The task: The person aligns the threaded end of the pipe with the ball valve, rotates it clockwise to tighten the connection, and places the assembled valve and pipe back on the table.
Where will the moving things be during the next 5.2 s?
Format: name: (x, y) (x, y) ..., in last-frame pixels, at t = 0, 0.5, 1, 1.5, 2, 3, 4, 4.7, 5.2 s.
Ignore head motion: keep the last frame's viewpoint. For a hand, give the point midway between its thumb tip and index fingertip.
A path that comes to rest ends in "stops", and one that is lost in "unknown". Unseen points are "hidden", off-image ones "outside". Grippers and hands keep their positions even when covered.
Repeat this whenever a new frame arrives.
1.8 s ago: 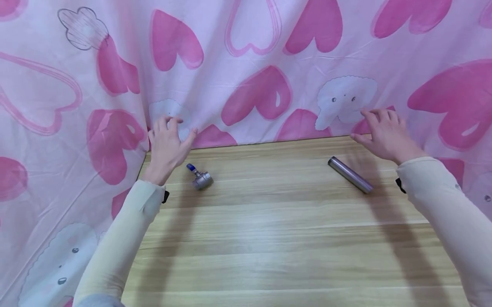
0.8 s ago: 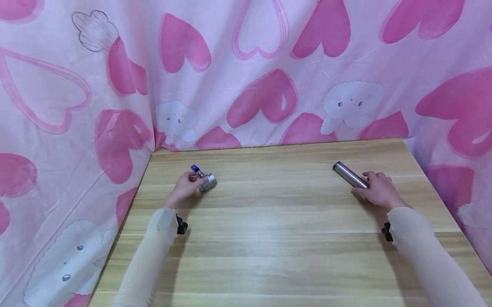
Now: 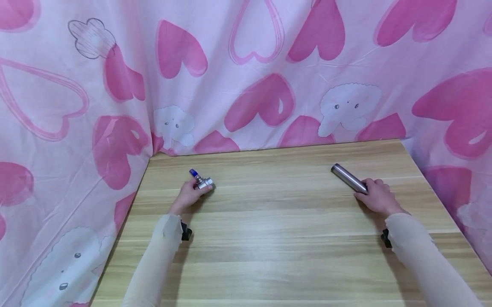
metal ball valve with blue handle: (204, 182) (204, 182) (204, 184) (204, 180) (208, 177) (213, 169) (225, 167) (234, 169) (238, 171)
threaded steel pipe: (351, 180) (351, 180) (351, 180) (347, 172) (346, 171) (339, 166) (324, 166) (310, 171) (304, 176)
left hand: (206, 185) (207, 186) (209, 186) (209, 179) (213, 176) (219, 168) (233, 168) (242, 169) (246, 171)
right hand: (362, 189) (362, 189) (363, 186) (357, 180) (355, 179) (348, 172) (332, 172) (320, 175) (314, 180)

